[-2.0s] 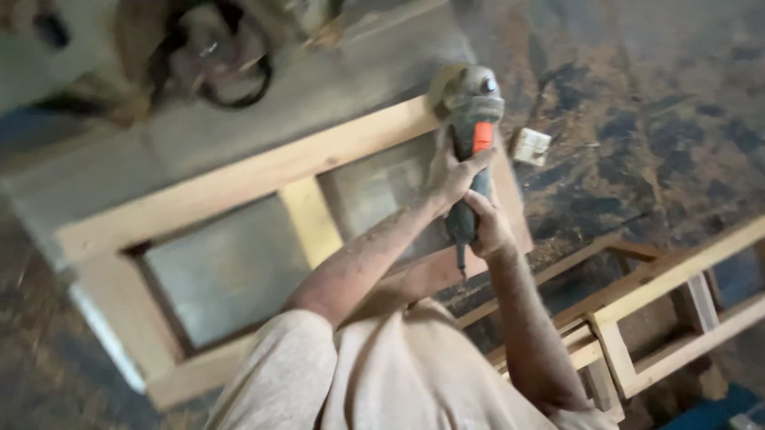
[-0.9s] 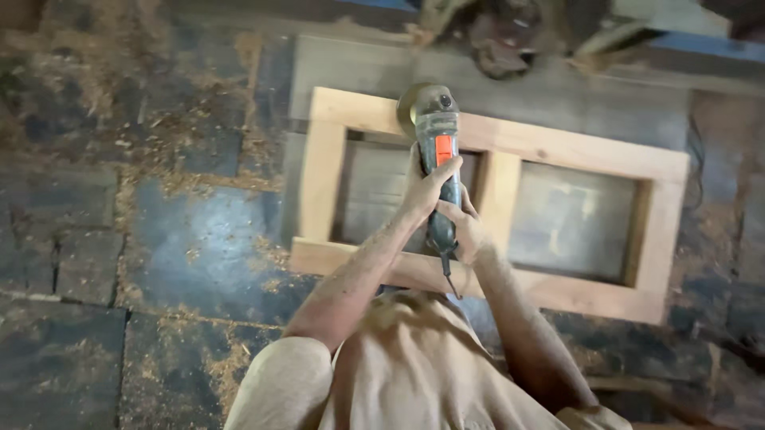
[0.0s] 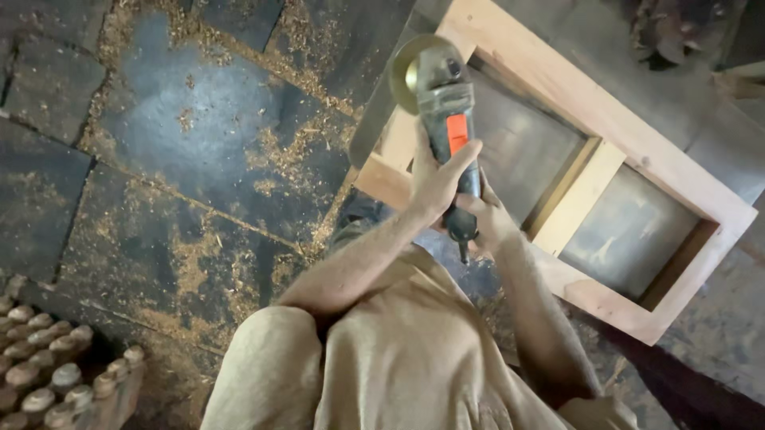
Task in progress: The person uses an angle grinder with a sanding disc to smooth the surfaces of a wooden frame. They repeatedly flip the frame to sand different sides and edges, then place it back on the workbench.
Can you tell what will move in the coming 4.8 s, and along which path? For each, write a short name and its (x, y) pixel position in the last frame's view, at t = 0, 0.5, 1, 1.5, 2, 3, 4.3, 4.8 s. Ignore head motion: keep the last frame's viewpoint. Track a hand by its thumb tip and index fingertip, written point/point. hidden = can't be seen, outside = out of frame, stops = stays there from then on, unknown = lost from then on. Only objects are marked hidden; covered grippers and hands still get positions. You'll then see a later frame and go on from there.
angle grinder with orange switch: (448, 134) (421, 253) (486, 97) (611, 181) (557, 268) outside outside outside
wooden frame with yellow crossbar: (578, 197) (578, 197) (578, 197) (578, 197) (578, 197) (586, 199) outside (494, 428)
left hand: (475, 145)/(448, 117) (450, 271)/(404, 232) (516, 110)/(471, 77) (639, 201)/(625, 159) (581, 297)/(570, 237) (530, 308)/(589, 281) outside outside
right hand: (459, 198)/(463, 159) (447, 313)/(442, 260) (496, 165)/(496, 124) (571, 228)/(573, 213) (519, 310)/(529, 287) outside outside outside

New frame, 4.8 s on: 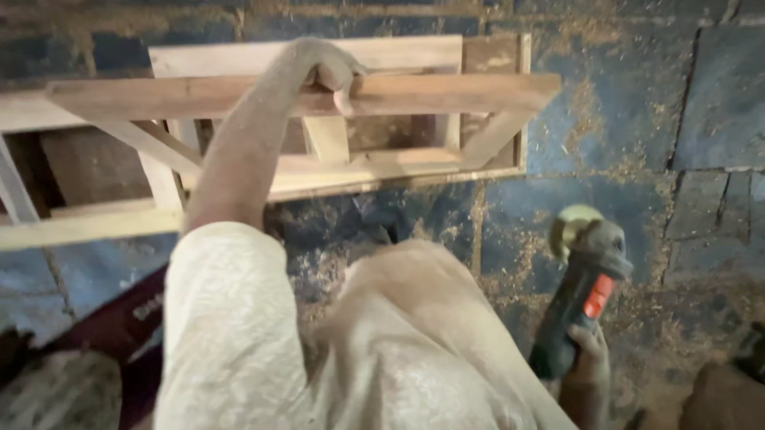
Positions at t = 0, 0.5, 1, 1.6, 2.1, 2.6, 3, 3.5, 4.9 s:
angle grinder with orange switch: (582, 295) (581, 265) (587, 259) (529, 278) (518, 315) (500, 350) (484, 364) (388, 362) (339, 358)
wooden frame with yellow crossbar: (325, 131) (327, 75) (441, 61) stops
left hand: (334, 111)/(359, 75) (348, 73)/(334, 36) (276, 318)/(269, 317) outside outside outside outside outside outside
right hand: (574, 332)/(567, 301) (572, 301)/(566, 273) (585, 297)/(564, 266) (540, 314)/(517, 272) (525, 349)/(494, 305) (508, 381)/(475, 333) (506, 393)/(479, 350) (427, 385)/(397, 349) (377, 379)/(359, 355)

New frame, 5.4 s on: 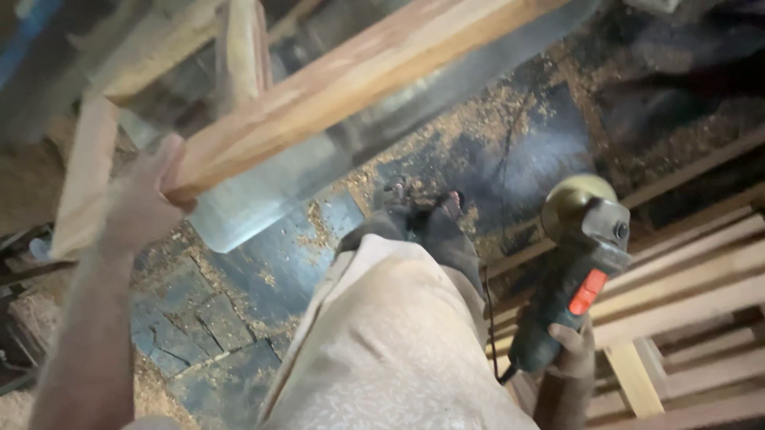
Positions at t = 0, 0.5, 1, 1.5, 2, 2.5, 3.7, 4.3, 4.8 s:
angle grinder with orange switch: (570, 281) (567, 268) (562, 244) (543, 236) (397, 224) (269, 225) (598, 241) (570, 233) (346, 146)
wooden frame with dark-streaked crossbar: (245, 60) (231, 25) (226, 28) (268, 50) (260, 60) (277, 47) (221, 3) (308, 61) (320, 66)
left hand: (194, 188)/(189, 152) (115, 232)/(92, 125) (126, 251)/(95, 145) (274, 213)/(249, 148) (246, 178)/(234, 127) (268, 187)/(246, 130) (127, 139)/(132, 59) (274, 189)/(266, 148) (344, 151)/(350, 141)
right hand: (553, 332)/(547, 294) (545, 289)/(536, 259) (520, 259)/(513, 234) (535, 233)/(527, 209) (375, 199)/(362, 181) (260, 178)/(261, 166) (581, 296)/(575, 246) (549, 304)/(551, 242) (362, 197)/(357, 156)

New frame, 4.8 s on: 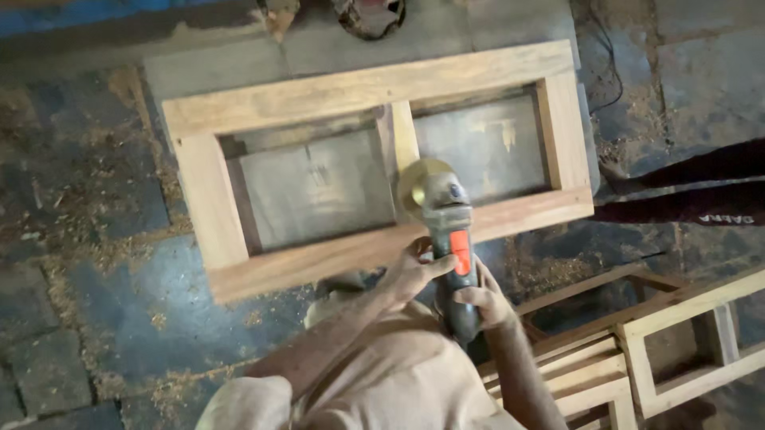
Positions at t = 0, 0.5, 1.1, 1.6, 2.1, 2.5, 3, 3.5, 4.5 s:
angle grinder with orange switch: (451, 247) (410, 175) (404, 198) (405, 216) (411, 240) (417, 262) (437, 288) (412, 165) (427, 215)
left hand: (459, 255)/(452, 244) (428, 167)/(408, 156) (425, 197)/(403, 181) (426, 216)/(406, 193) (433, 247)/(425, 230) (437, 272)/(430, 252) (455, 302)/(439, 273) (432, 160)/(418, 138) (449, 216)/(435, 193)
right hand: (462, 297)/(446, 254) (412, 219)/(415, 191) (408, 248)/(412, 219) (410, 268)/(416, 234) (414, 291)/(420, 255) (417, 316)/(424, 283) (436, 343)/(447, 308) (422, 220)/(426, 193) (437, 271)/(441, 239)

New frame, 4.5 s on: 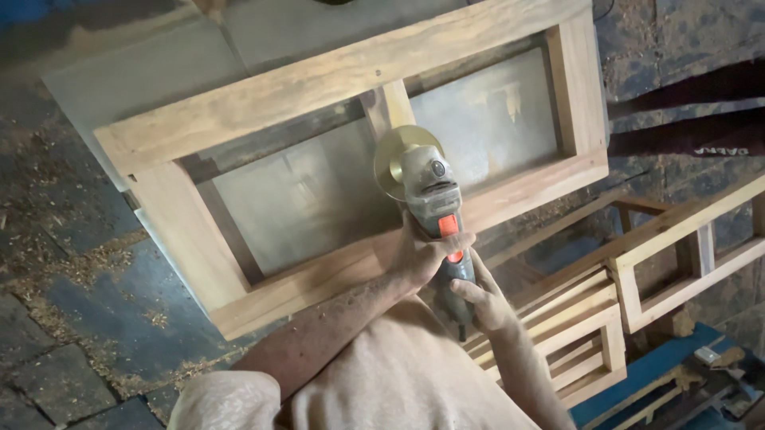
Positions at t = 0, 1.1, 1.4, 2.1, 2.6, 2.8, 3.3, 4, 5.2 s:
angle grinder with orange switch: (439, 225) (454, 288) (428, 199) (441, 182) (448, 208) (451, 220) (460, 258) (444, 215) (425, 221)
left hand: (469, 235)/(445, 202) (484, 311)/(473, 275) (458, 209)/(435, 178) (472, 192)/(449, 164) (480, 221)/(460, 193) (484, 233)/(465, 205) (490, 277)/(476, 247) (475, 229)/(462, 194) (454, 229)/(426, 202)
right hand: (456, 284)/(452, 240) (461, 341)/(459, 297) (446, 257)/(443, 223) (456, 241)/(450, 208) (462, 265)/(456, 226) (465, 276)/(461, 236) (470, 312)/(467, 271) (452, 273)/(453, 234) (438, 282)/(431, 242)

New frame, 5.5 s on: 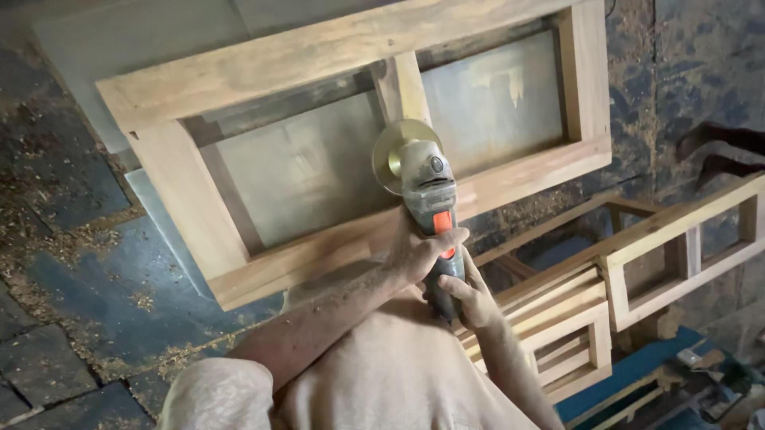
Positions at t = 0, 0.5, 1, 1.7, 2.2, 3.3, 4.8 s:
angle grinder with orange switch: (433, 220) (442, 256) (464, 282) (431, 123) (441, 154) (461, 233) (424, 148)
left hand: (461, 233)/(443, 204) (471, 272)/(450, 241) (488, 307)/(468, 269) (462, 122)/(436, 101) (472, 157)/(450, 134) (494, 247)/(480, 227) (448, 152)/(417, 132)
right hand: (442, 280)/(441, 239) (448, 314)/(449, 273) (462, 338)/(457, 302) (443, 191)/(440, 153) (455, 221)/(449, 185) (467, 295)/(464, 253) (425, 213)/(425, 179)

